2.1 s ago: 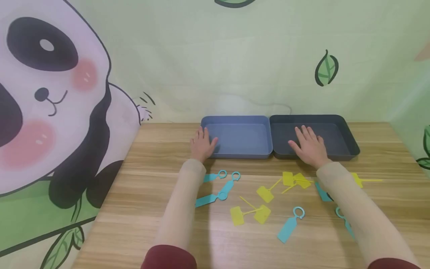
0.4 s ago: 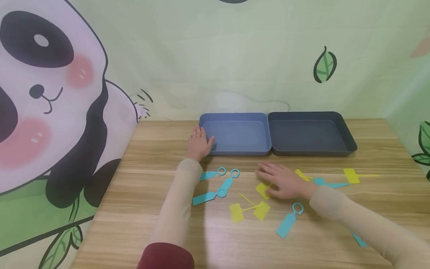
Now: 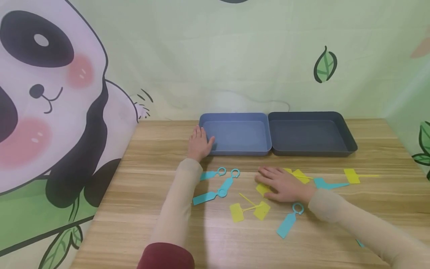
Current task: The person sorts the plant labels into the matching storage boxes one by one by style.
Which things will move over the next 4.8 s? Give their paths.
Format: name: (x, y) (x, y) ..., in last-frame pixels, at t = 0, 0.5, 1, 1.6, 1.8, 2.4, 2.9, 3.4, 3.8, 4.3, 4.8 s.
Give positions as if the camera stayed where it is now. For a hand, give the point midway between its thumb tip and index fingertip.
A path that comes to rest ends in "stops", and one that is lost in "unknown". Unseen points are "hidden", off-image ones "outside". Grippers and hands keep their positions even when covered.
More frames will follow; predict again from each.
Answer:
yellow T-shaped plant label: (263, 190) (262, 189) (262, 187) (263, 186) (263, 186) (263, 184) (264, 185) (263, 181) (261, 177) (255, 167) (252, 152)
right hand: (254, 182) (253, 183) (253, 184) (255, 181) (255, 181) (254, 181) (255, 176) (256, 173) (256, 169) (252, 160) (251, 148)

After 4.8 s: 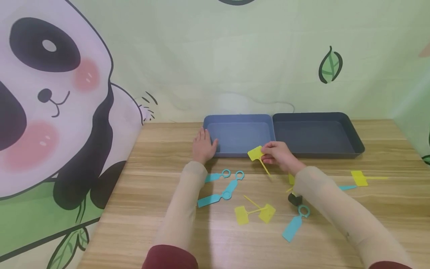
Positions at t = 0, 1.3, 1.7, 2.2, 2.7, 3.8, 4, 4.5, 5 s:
yellow T-shaped plant label: (256, 154) (261, 134) (262, 133) (255, 134) (252, 135) (252, 141) stops
right hand: (255, 149) (259, 135) (260, 133) (255, 134) (251, 135) (252, 140) (254, 139) (254, 135) (251, 144)

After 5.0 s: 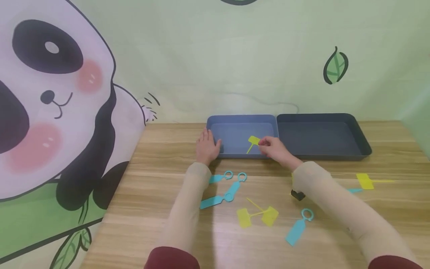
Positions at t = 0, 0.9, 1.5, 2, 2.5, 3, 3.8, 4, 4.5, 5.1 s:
yellow T-shaped plant label: (245, 217) (245, 217) (245, 217) (246, 216) (246, 213) stops
yellow T-shaped plant label: (269, 216) (269, 216) (269, 216) (267, 211) (267, 205) (266, 202) (266, 203) (266, 203) (263, 205) (267, 203)
right hand: (253, 145) (254, 179) (257, 198) (258, 198) (259, 196) (261, 194) (261, 192) (261, 191) (254, 194) (254, 192)

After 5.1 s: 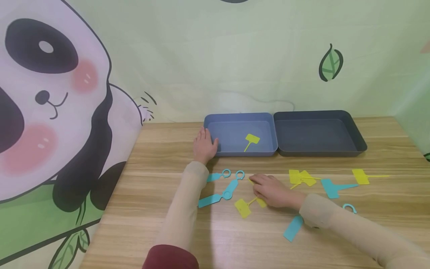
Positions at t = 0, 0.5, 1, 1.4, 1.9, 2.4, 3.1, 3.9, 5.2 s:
yellow T-shaped plant label: (243, 208) (241, 200) (240, 184) (244, 182) (242, 156) (239, 148) (238, 132) (240, 136) (241, 135)
right hand: (252, 189) (253, 188) (252, 179) (255, 171) (257, 160) (253, 153) (247, 139) (247, 140) (251, 136)

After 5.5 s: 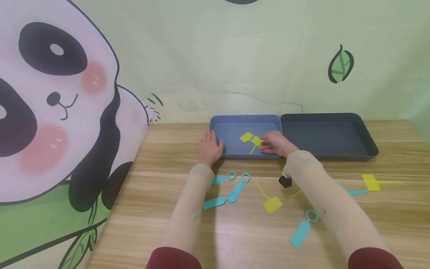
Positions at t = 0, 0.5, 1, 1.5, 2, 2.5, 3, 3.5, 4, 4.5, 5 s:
right hand: (255, 137) (254, 143) (257, 157) (258, 177) (262, 189) (263, 194) (264, 195) (266, 194) (266, 193) (269, 193) (263, 182)

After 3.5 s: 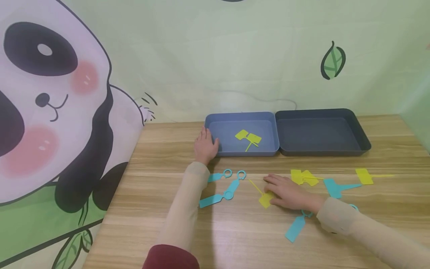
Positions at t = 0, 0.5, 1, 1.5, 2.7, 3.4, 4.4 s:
right hand: (261, 192) (262, 190) (264, 191) (258, 180) (255, 183) stops

